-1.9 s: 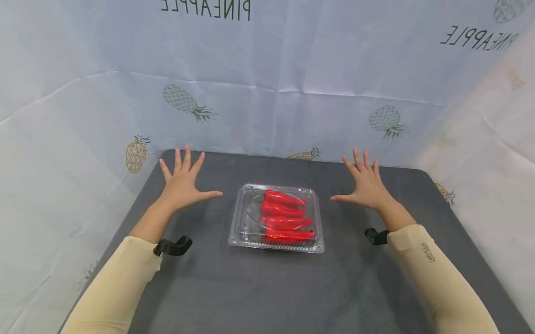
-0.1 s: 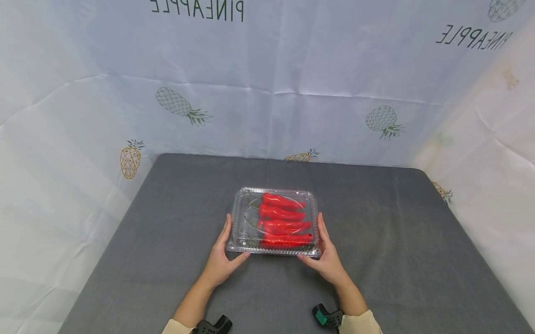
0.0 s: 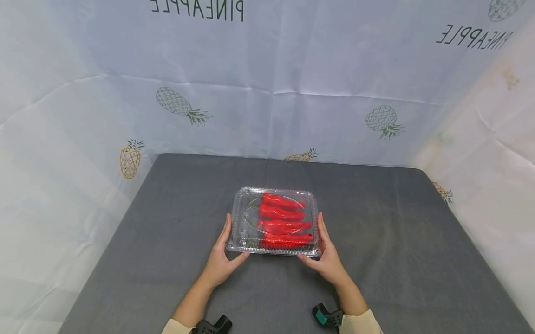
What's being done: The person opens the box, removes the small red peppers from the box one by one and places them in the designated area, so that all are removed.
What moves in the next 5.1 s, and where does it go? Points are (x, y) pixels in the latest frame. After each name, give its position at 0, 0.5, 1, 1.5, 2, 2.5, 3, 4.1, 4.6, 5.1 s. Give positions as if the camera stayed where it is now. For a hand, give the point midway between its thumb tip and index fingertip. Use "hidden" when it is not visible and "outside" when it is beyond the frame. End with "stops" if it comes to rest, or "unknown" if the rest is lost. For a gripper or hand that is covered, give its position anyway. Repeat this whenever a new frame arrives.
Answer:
left hand: (238, 237) (237, 236) (235, 235) (234, 236) (234, 237) (235, 236) (234, 236) (236, 235) (235, 235) (234, 226)
right hand: (310, 237) (311, 237) (313, 237) (315, 236) (315, 235) (316, 237) (316, 237) (314, 236) (316, 234) (322, 223)

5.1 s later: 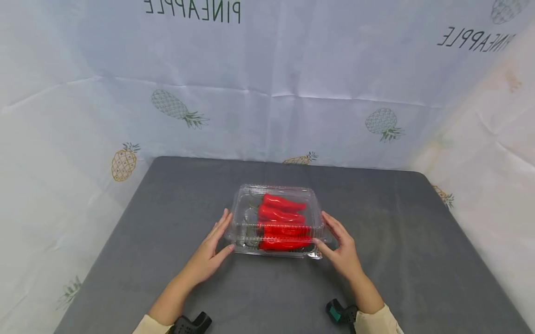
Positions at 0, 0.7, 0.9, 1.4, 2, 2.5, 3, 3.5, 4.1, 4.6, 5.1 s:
clear plastic clamshell box: (276, 222) (277, 219) (276, 216) (277, 208) (276, 210) stops
left hand: (231, 232) (232, 204) (234, 198) (239, 184) (241, 186) (241, 189) (231, 207) (236, 229) stops
right hand: (321, 229) (323, 207) (321, 198) (312, 182) (308, 183) (308, 186) unknown

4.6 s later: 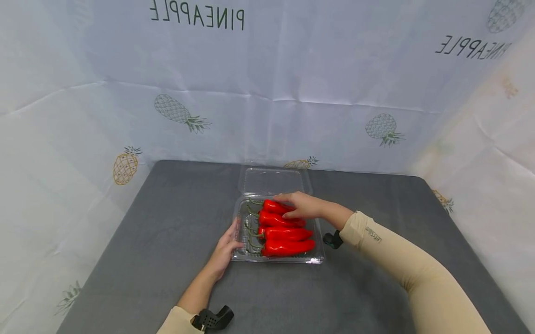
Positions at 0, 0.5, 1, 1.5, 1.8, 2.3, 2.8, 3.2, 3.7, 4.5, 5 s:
small red pepper: (281, 208) (280, 208) (280, 208) (279, 207) (280, 206) (279, 201) (285, 196) (294, 193) (307, 183) (322, 184) (323, 187)
right hand: (278, 210) (274, 208) (274, 208) (274, 209) (275, 206) (276, 204) (282, 198) (289, 195) (304, 181) (326, 175) (327, 179)

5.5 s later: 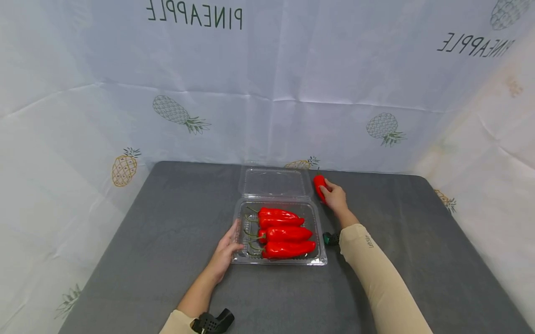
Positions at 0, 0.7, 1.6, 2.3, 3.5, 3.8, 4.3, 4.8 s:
right hand: (325, 183) (326, 186) (319, 182) (285, 209) (271, 223) stops

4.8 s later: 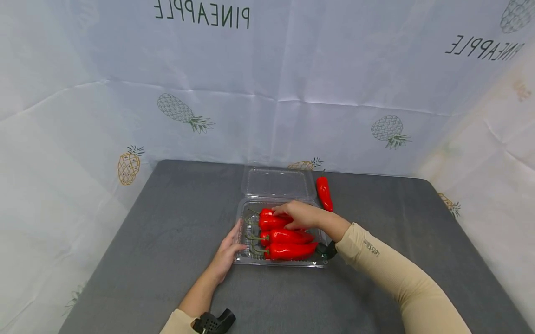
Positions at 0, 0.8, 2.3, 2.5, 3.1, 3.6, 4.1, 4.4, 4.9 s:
small red pepper: (278, 220) (278, 218) (303, 199) (309, 194) (334, 186) (343, 186) (346, 188) stops
right hand: (277, 225) (277, 220) (302, 201) (310, 196) (336, 188) (344, 188) (348, 190) stops

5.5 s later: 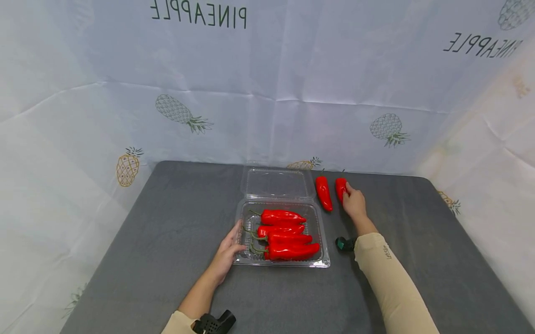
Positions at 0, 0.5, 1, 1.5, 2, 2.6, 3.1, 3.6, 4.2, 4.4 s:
right hand: (349, 187) (353, 186) (344, 188) (325, 193) (303, 208) (290, 234) (286, 238) stops

